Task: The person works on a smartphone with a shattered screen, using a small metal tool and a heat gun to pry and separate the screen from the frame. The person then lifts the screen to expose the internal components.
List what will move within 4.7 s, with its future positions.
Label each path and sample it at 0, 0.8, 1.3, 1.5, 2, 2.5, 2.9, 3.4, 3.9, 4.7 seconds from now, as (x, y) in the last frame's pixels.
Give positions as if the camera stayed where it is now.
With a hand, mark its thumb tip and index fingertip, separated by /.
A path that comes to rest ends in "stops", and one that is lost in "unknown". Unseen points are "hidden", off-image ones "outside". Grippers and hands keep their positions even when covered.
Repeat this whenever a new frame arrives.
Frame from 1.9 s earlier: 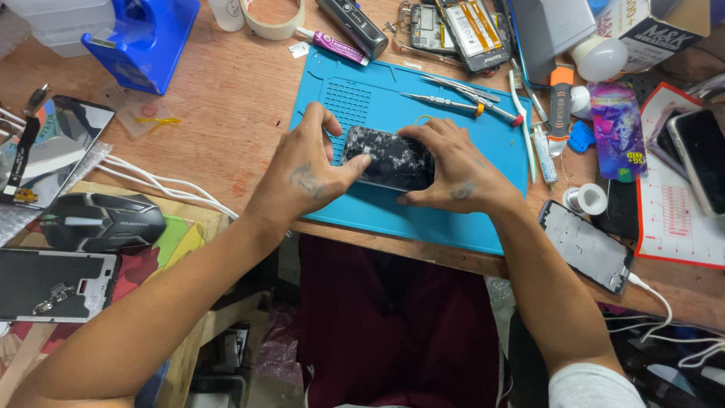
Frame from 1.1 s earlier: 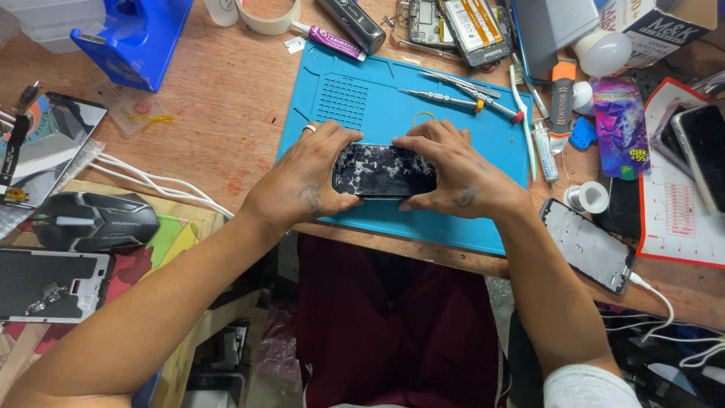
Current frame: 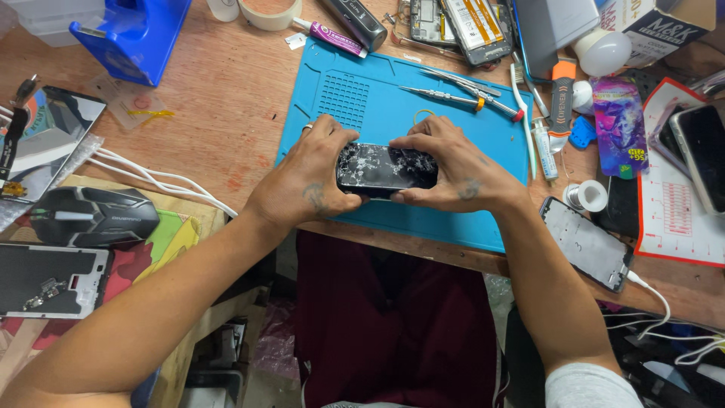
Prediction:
smartphone with shattered screen: (387, 168) (395, 170) (395, 169) (395, 170) (390, 150) (377, 143) (375, 145) (391, 153) (401, 159) (388, 159)
orange and black pry opener tool: (561, 104) (561, 104) (561, 104) (561, 104) (561, 104) (561, 104) (561, 104) (563, 97) (566, 91) (457, 127)
left hand: (357, 201)/(355, 138) (362, 201)/(349, 146) (365, 205)/(350, 144) (365, 205)/(352, 144) (357, 176)/(345, 118) (343, 161)/(325, 123) (347, 147)/(320, 127) (348, 149)/(327, 133) (352, 154)/(338, 139) (353, 154)/(336, 139)
right hand: (396, 205)/(391, 146) (419, 212)/(418, 142) (417, 214)/(413, 141) (419, 214)/(415, 141) (405, 200)/(424, 130) (380, 199)/(414, 131) (384, 206)/(411, 129) (501, 99)/(537, 73) (565, 118)/(597, 95) (408, 126)/(426, 114)

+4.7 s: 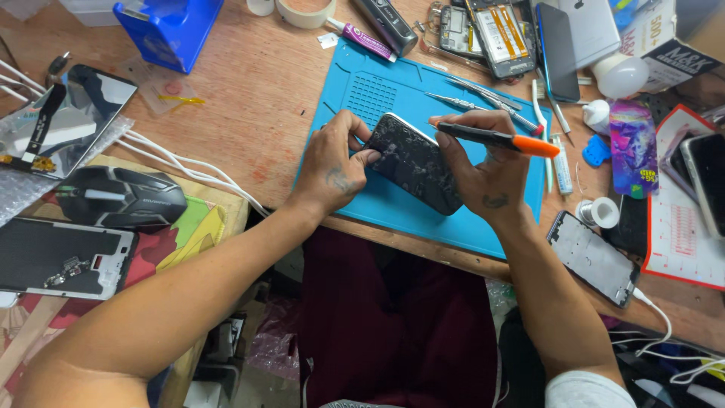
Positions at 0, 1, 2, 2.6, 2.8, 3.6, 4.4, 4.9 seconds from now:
smartphone with shattered screen: (416, 163) (418, 167) (432, 174) (434, 173) (427, 174) (419, 185) stops
orange and black pry opener tool: (494, 137) (485, 120) (502, 106) (517, 99) (550, 83) (592, 111) stops
left hand: (379, 156)/(363, 140) (384, 160)/(371, 146) (379, 165)/(375, 151) (380, 168)/(372, 154) (390, 168)/(374, 151) (392, 214)/(384, 147) (386, 212)/(382, 148) (390, 172)/(382, 151)
right hand: (440, 132)/(460, 122) (436, 138)/(447, 126) (449, 145)/(462, 126) (473, 129)/(479, 120) (506, 117)/(515, 109) (520, 120)/(549, 91) (440, 215)/(439, 157) (456, 173)/(445, 151)

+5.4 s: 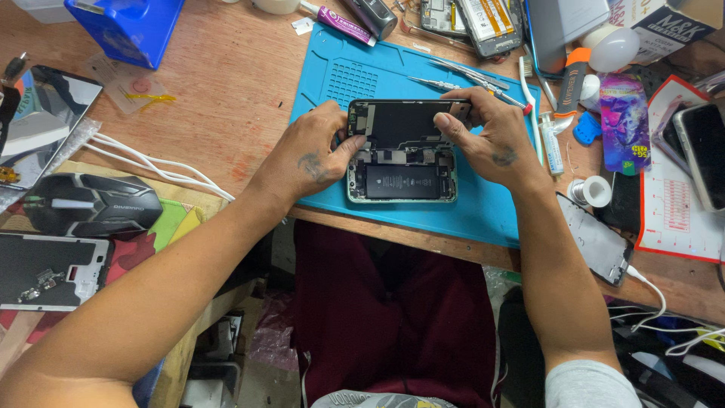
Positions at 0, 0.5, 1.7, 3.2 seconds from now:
silver screwdriver with red cap: (503, 97) (503, 97) (535, 70) (537, 63)
left hand: (365, 140)/(354, 147) (361, 134)/(354, 134) (364, 141)/(355, 116) (367, 141)/(349, 127)
right hand: (436, 119)/(445, 99) (532, 61)/(524, 61) (539, 74)/(552, 66) (521, 84)/(543, 47)

